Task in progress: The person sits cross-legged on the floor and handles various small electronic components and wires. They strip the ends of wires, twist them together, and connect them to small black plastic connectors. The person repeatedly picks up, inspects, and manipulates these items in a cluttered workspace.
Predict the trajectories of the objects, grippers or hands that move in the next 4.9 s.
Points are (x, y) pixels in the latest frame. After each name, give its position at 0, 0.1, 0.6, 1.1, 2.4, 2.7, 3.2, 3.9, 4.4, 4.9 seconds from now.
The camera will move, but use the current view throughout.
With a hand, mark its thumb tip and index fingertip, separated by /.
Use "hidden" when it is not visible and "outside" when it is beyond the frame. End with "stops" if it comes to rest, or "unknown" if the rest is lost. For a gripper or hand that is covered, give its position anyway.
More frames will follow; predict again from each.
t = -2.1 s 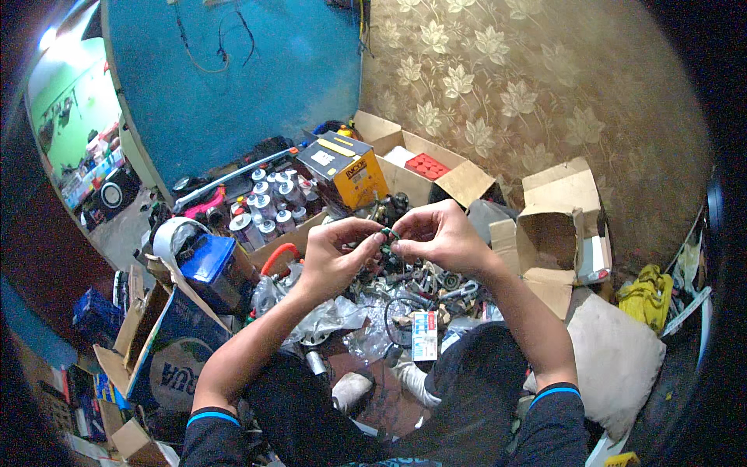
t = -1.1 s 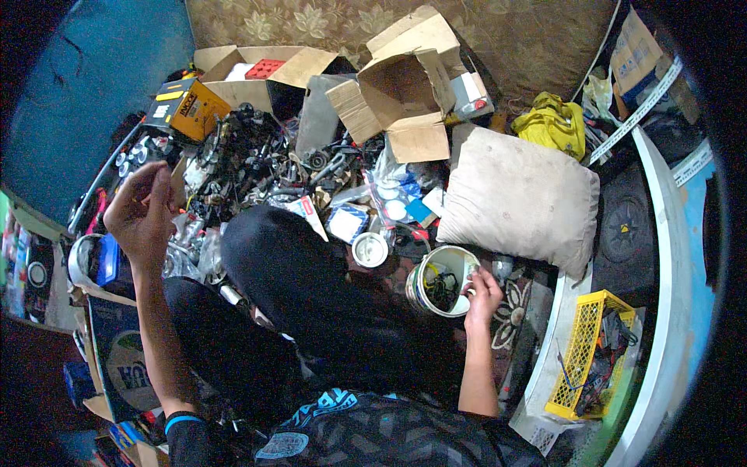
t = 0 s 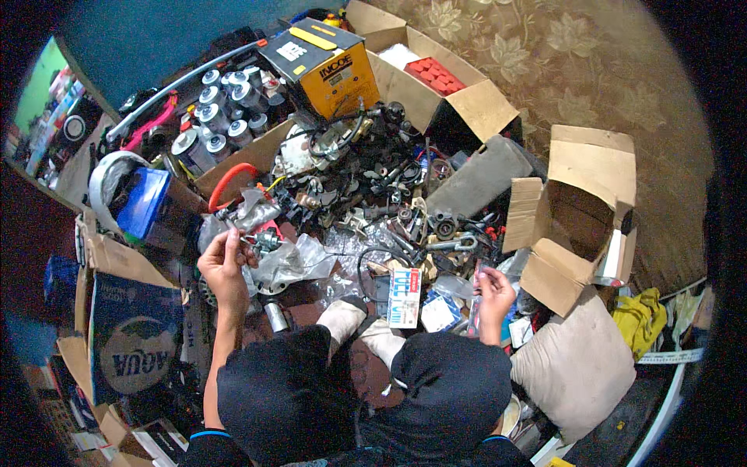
black cable: hidden hidden (400, 195) (389, 211) (408, 283) (399, 283) (480, 275) (477, 293) (499, 318) (523, 284)
left hand: (234, 229)/(242, 231) (250, 225)/(259, 229) (335, 229)/(334, 234) (346, 230)/(345, 231) (334, 288)/(322, 283) (325, 281)/(314, 277) (303, 244)/(295, 250) (315, 278)/(318, 256) (388, 275)/(406, 233) (411, 278)/(394, 266)
right hand: (483, 274)/(484, 269) (459, 260)/(461, 255) (395, 204)/(405, 190) (396, 214)/(397, 208) (508, 259)/(491, 255) (517, 261)/(501, 256) (533, 263)/(524, 261) (507, 260)/(499, 258) (589, 229)/(562, 238) (653, 188)/(552, 159)

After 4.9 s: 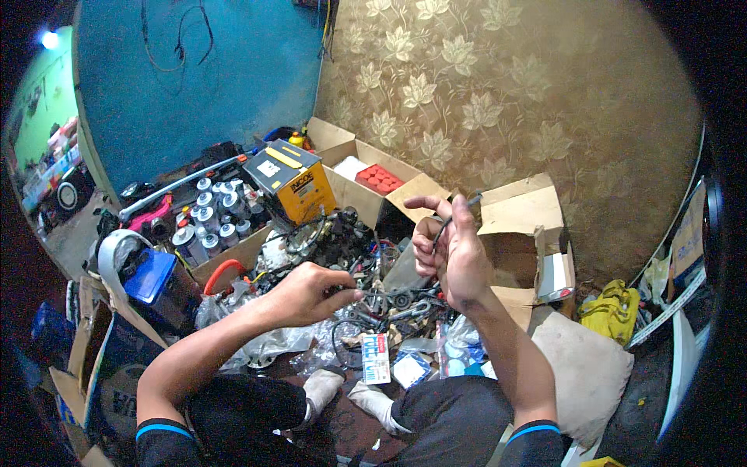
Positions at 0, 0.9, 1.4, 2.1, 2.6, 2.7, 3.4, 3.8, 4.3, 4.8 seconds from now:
black cable: (418, 280) (407, 300) (373, 294) (382, 297) (373, 297) (372, 298) (376, 301) (384, 323) (370, 312) (390, 320)
left hand: (354, 298)/(345, 296) (396, 327)/(408, 320) (358, 294)/(348, 297) (372, 299)/(369, 313) (369, 296)/(377, 278) (366, 296)/(375, 283) (363, 307)/(364, 298) (374, 308)/(373, 298) (371, 281)/(361, 278) (369, 296)/(372, 285)
right hand: (465, 194)/(410, 209) (420, 238)/(406, 229) (394, 288)/(381, 288) (400, 284)/(398, 268) (392, 293)/(389, 279) (389, 294)/(387, 281) (382, 306)/(381, 289) (386, 322)/(383, 306) (373, 309)/(381, 291) (384, 286)/(384, 270)

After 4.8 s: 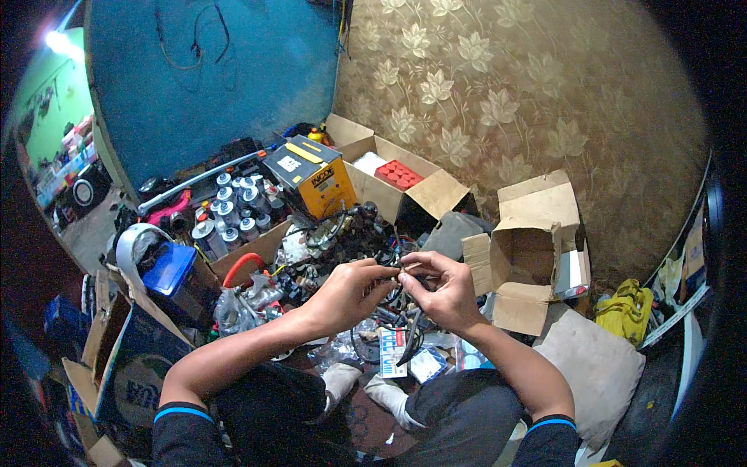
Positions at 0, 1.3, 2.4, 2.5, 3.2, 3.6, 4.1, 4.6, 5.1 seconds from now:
black cable: (411, 309) (411, 311) (396, 251) (397, 250) (401, 266) (400, 266) (404, 269) stops
left hand: (391, 285)/(394, 275) (383, 285)/(404, 266) (365, 237)/(364, 238) (368, 240)/(367, 240) (394, 276)/(395, 263) (389, 275)/(386, 263) (395, 273)/(393, 264) (404, 275)/(394, 265) (401, 266)/(396, 263)
right hand: (406, 276)/(406, 260) (407, 274)/(409, 251) (394, 275)/(393, 266) (399, 272)/(396, 268) (410, 271)/(416, 263) (419, 269)/(421, 270) (424, 270)/(424, 266) (415, 279)/(416, 272) (403, 285)/(415, 270)

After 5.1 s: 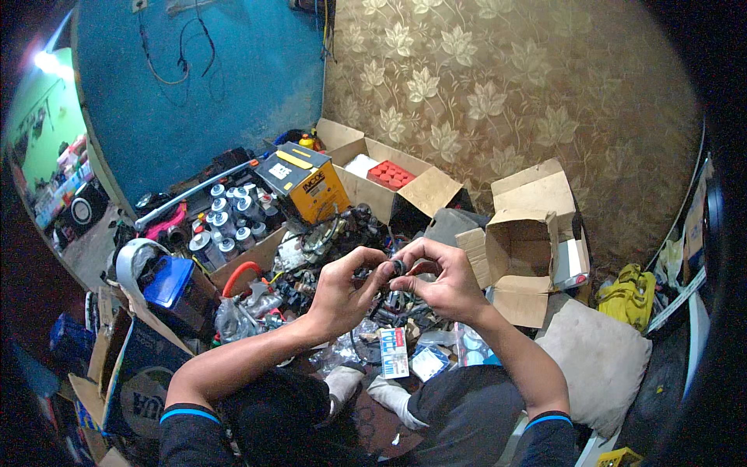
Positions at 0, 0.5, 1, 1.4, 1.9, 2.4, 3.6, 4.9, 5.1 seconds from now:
black cable: (394, 267) (401, 267) (399, 265) (387, 268) (391, 290) (396, 284) (378, 285) (379, 274) (376, 276)
left hand: (389, 266)/(385, 262) (394, 266)/(393, 271) (394, 280)/(393, 269) (387, 274)/(378, 270) (389, 295)/(389, 287) (391, 294)/(391, 270) (382, 301)/(372, 293) (364, 280)/(355, 280) (361, 281)/(352, 281)
right hand: (392, 285)/(403, 269) (401, 280)/(413, 257) (405, 275)/(406, 253) (399, 279)/(392, 257) (399, 299)/(402, 286) (406, 279)/(411, 280) (379, 288)/(405, 300) (419, 262)/(423, 279) (420, 262)/(418, 278)

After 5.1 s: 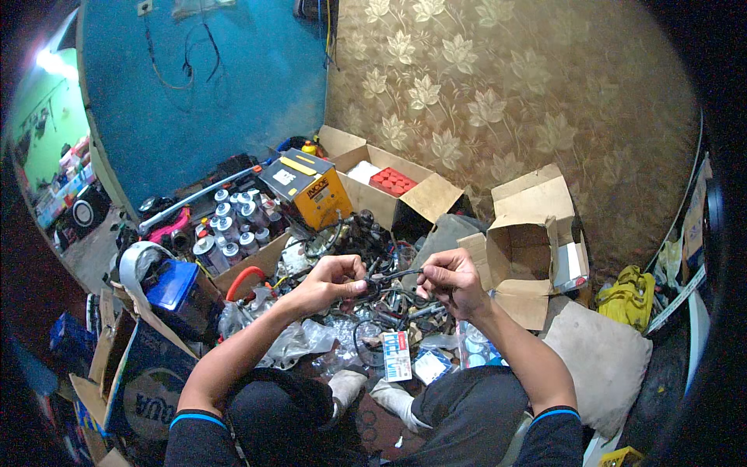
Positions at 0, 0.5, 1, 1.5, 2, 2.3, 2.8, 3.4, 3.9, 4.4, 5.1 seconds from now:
black cable: (383, 279) (389, 273) (391, 279) (394, 265) (393, 261) (395, 268) (388, 279) (390, 288) (387, 281) (385, 275) (391, 271)
left hand: (369, 283)/(359, 284) (373, 276)/(364, 280) (376, 291)/(366, 290) (377, 286)/(386, 278) (380, 269)/(379, 264) (384, 284)/(386, 272) (383, 282)/(385, 279) (389, 288)/(383, 285) (383, 277)/(375, 274) (385, 274)/(384, 270) (397, 288)/(395, 262)
right hand: (426, 265)/(423, 281) (439, 246)/(423, 259) (421, 271)/(421, 268) (442, 239)/(431, 254) (449, 228)/(429, 224) (437, 234)/(417, 239) (402, 283)/(393, 273) (394, 290)/(396, 287) (397, 280)/(396, 276) (385, 294)/(391, 281) (388, 280)/(404, 269)

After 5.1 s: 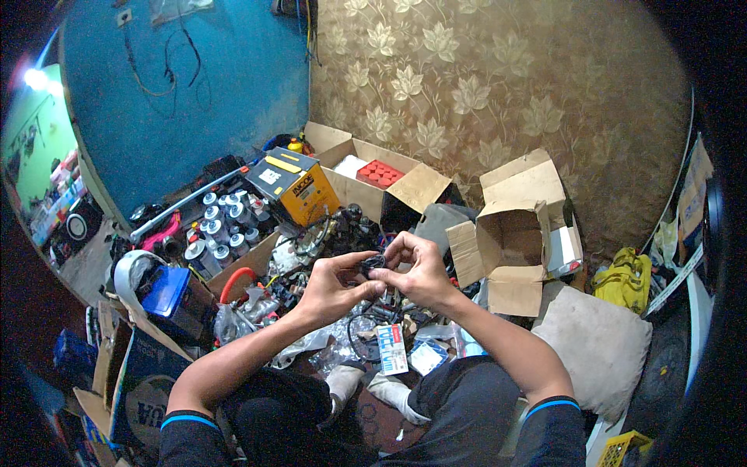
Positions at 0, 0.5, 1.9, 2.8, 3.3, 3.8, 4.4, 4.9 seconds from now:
black cable: (373, 265) (371, 260) (369, 263) (377, 280) (376, 282) (373, 284) (384, 279) (366, 287)
left hand: (380, 282)/(378, 256) (374, 275)/(366, 261) (369, 275)/(363, 263) (370, 285)/(369, 280) (366, 294)/(362, 287) (360, 292)/(358, 284) stops
right hand: (372, 275)/(387, 262) (374, 266)/(382, 255) (383, 260)/(372, 263) (388, 296)/(394, 292) (391, 299)/(405, 291) (391, 285)/(399, 281) (415, 255)/(415, 248) (398, 267)/(404, 257)

